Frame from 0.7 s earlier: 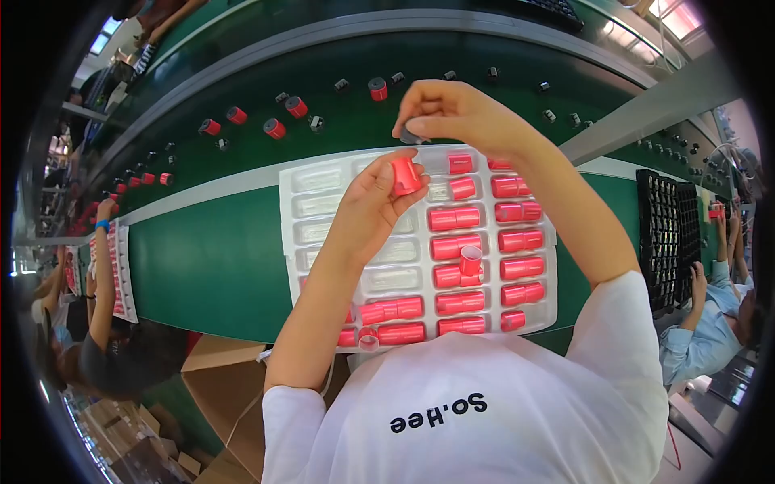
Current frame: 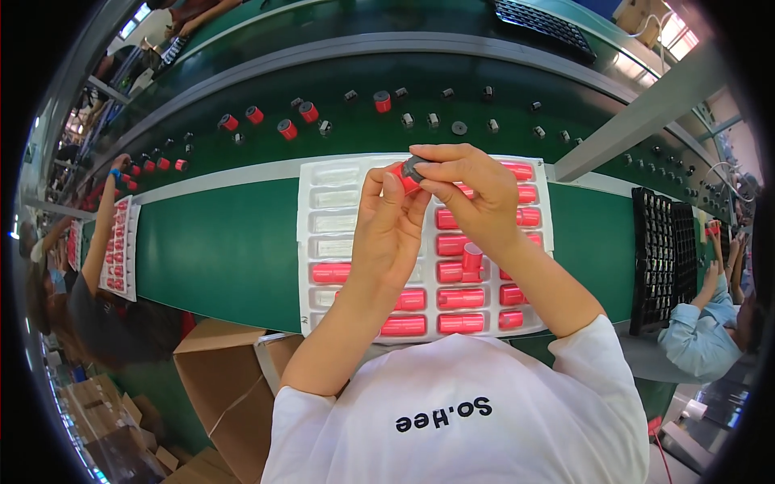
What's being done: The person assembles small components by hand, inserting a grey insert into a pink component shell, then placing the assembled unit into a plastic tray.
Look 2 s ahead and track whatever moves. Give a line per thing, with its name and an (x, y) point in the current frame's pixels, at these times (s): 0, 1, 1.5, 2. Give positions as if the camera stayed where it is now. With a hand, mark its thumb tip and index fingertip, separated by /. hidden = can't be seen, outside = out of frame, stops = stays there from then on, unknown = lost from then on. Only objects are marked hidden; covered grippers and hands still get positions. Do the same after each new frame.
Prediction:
pink component shell: (403, 178) (361, 137) (344, 123) (344, 123)
grey insert: (415, 168) (363, 129) (342, 115) (342, 115)
pink component shell: hidden hidden (374, 300) (410, 231)
grey insert: (325, 127) (343, 136) (357, 143) (460, 167)
left hand: (380, 172)/(396, 167) (375, 332)/(382, 317) (377, 315)/(388, 300) (410, 240)/(409, 206)
right hand: (424, 186)/(420, 169) (301, 133)/(291, 131) (357, 139)/(347, 136) (464, 179)/(443, 153)

